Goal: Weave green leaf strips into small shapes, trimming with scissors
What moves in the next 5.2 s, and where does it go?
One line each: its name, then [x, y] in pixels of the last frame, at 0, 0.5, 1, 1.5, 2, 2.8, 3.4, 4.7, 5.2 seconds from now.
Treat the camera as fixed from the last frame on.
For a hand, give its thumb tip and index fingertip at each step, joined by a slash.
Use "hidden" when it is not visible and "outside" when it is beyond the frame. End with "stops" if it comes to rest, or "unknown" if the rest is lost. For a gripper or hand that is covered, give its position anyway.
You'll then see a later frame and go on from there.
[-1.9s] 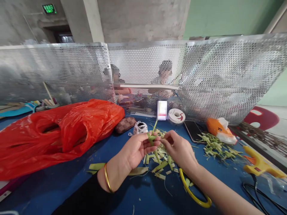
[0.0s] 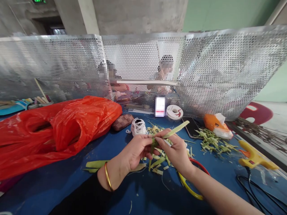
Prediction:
woven green leaf strips with four tails: [154, 141] [152, 141] [155, 141] [153, 141] [152, 146] [145, 149] stops
left hand: [157, 140]/[160, 142] [155, 140]/[158, 141] [157, 139]/[161, 141] [158, 139]/[158, 141] [160, 150]/[160, 148] [153, 151]/[152, 156] [148, 150]/[146, 148] [148, 151]/[148, 149] [149, 151]/[149, 150]
right hand: [157, 138]/[154, 138] [157, 138]/[154, 139] [158, 137]/[158, 139] [158, 137]/[158, 139] [154, 144]/[154, 145] [158, 149]/[145, 146] [152, 149]/[153, 154] [152, 148]/[152, 148] [151, 146]/[150, 146]

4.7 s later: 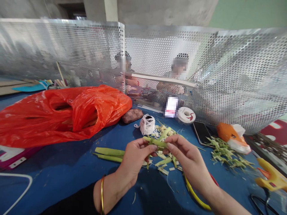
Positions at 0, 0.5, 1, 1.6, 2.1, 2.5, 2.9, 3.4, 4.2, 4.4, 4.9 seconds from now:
woven green leaf strips with four tails: [157, 144] [159, 145] [159, 147] [160, 150] [162, 151] [161, 154] [165, 154] [166, 154] [154, 142] [157, 142] [155, 141]
left hand: [160, 147]/[159, 146] [161, 148]/[160, 147] [163, 149]/[161, 150] [167, 156]/[163, 155] [164, 146]/[167, 150] [164, 147]/[166, 154] [168, 153]/[167, 156] [169, 156]/[171, 160] [161, 144]/[160, 146] [165, 151]/[164, 144] [157, 144]/[155, 138]
right hand: [165, 145]/[165, 145] [165, 144]/[163, 143] [164, 145]/[166, 145] [160, 149]/[165, 149] [163, 146]/[166, 148] [160, 147]/[164, 150] [167, 141]/[172, 150] [167, 140]/[172, 149] [153, 156]/[152, 160] [156, 153]/[157, 163] [151, 165]/[157, 176]

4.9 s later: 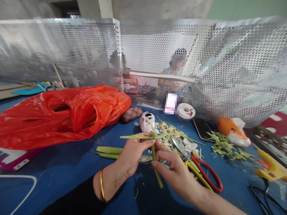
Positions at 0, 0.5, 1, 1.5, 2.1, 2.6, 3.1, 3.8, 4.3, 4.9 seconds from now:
woven green leaf strips with four tails: [155, 137] [159, 143] [157, 144] [154, 142] [163, 156] [164, 157] [161, 168] [167, 172] [162, 156] [164, 154]
left hand: [157, 140]/[154, 135] [163, 147]/[160, 142] [161, 144]/[156, 142] [157, 136]/[158, 144] [168, 157]/[164, 162] [169, 159]/[169, 166] [178, 181]/[174, 187] [189, 189]/[185, 197] [166, 147]/[173, 165] [169, 151]/[170, 164]
right hand: [152, 161]/[157, 171] [163, 143]/[163, 150] [164, 148]/[169, 158] [162, 147]/[162, 153] [165, 140]/[166, 149] [165, 139]/[167, 149] [156, 161]/[157, 163] [159, 155]/[162, 161] [174, 136]/[172, 144] [166, 141]/[171, 149]

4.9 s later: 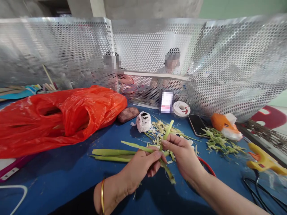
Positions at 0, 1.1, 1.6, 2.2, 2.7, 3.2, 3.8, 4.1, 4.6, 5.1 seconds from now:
woven green leaf strips with four tails: [160, 153] [153, 142] [152, 143] [153, 141] [154, 146] [153, 147] [156, 146] [157, 154] [158, 157] [158, 162]
left hand: [164, 150]/[166, 163] [159, 145]/[161, 138] [156, 144]/[156, 137] [157, 145]/[157, 140] [158, 147]/[154, 141] [156, 147]/[153, 141] [156, 147]/[157, 147] [163, 154]/[158, 159] [165, 161]/[161, 164] [168, 172]/[165, 174]
right hand: [161, 140]/[167, 148] [152, 152]/[150, 161] [151, 157]/[157, 170] [159, 146]/[159, 148] [157, 153]/[163, 165] [156, 157]/[160, 169] [160, 139]/[162, 147] [158, 143]/[161, 152] [159, 142]/[166, 154] [162, 147]/[159, 142]

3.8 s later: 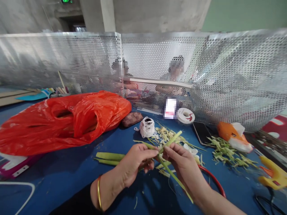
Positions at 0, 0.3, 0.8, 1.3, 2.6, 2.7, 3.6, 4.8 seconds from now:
woven green leaf strips with four tails: [160, 153] [161, 160] [162, 164] [162, 170] [164, 172] [164, 172] [162, 160] [153, 147]
left hand: [160, 153]/[161, 154] [167, 162]/[162, 166] [168, 169]/[164, 172] [172, 181]/[169, 182] [173, 178]/[167, 198] [174, 180]/[169, 199] [166, 154]/[171, 169] [157, 143]/[160, 147]
right hand: [164, 146]/[166, 154] [162, 150]/[165, 159] [163, 149]/[170, 162] [166, 154]/[163, 148] [162, 161]/[166, 165] [162, 161]/[165, 166] [171, 143]/[170, 151] [173, 144]/[172, 149]

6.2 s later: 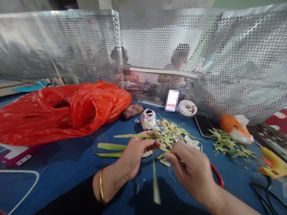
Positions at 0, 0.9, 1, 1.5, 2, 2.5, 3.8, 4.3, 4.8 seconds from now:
woven green leaf strips with four tails: [155, 137] [156, 144] [157, 143] [157, 141] [158, 144] [162, 153] [160, 143] [157, 140] [157, 140]
left hand: [159, 141]/[160, 136] [164, 145]/[159, 147] [163, 145]/[160, 145] [161, 141]/[158, 137] [160, 141]/[162, 141] [167, 153]/[166, 152] [162, 143]/[162, 141] [155, 134]/[161, 139] [159, 141]/[157, 138]
right hand: [162, 150]/[169, 160] [165, 148]/[168, 159] [165, 146]/[168, 158] [162, 147]/[164, 157] [165, 137]/[165, 148] [165, 141]/[167, 146] [162, 144]/[161, 151] [164, 137]/[161, 138] [162, 146]/[168, 158]

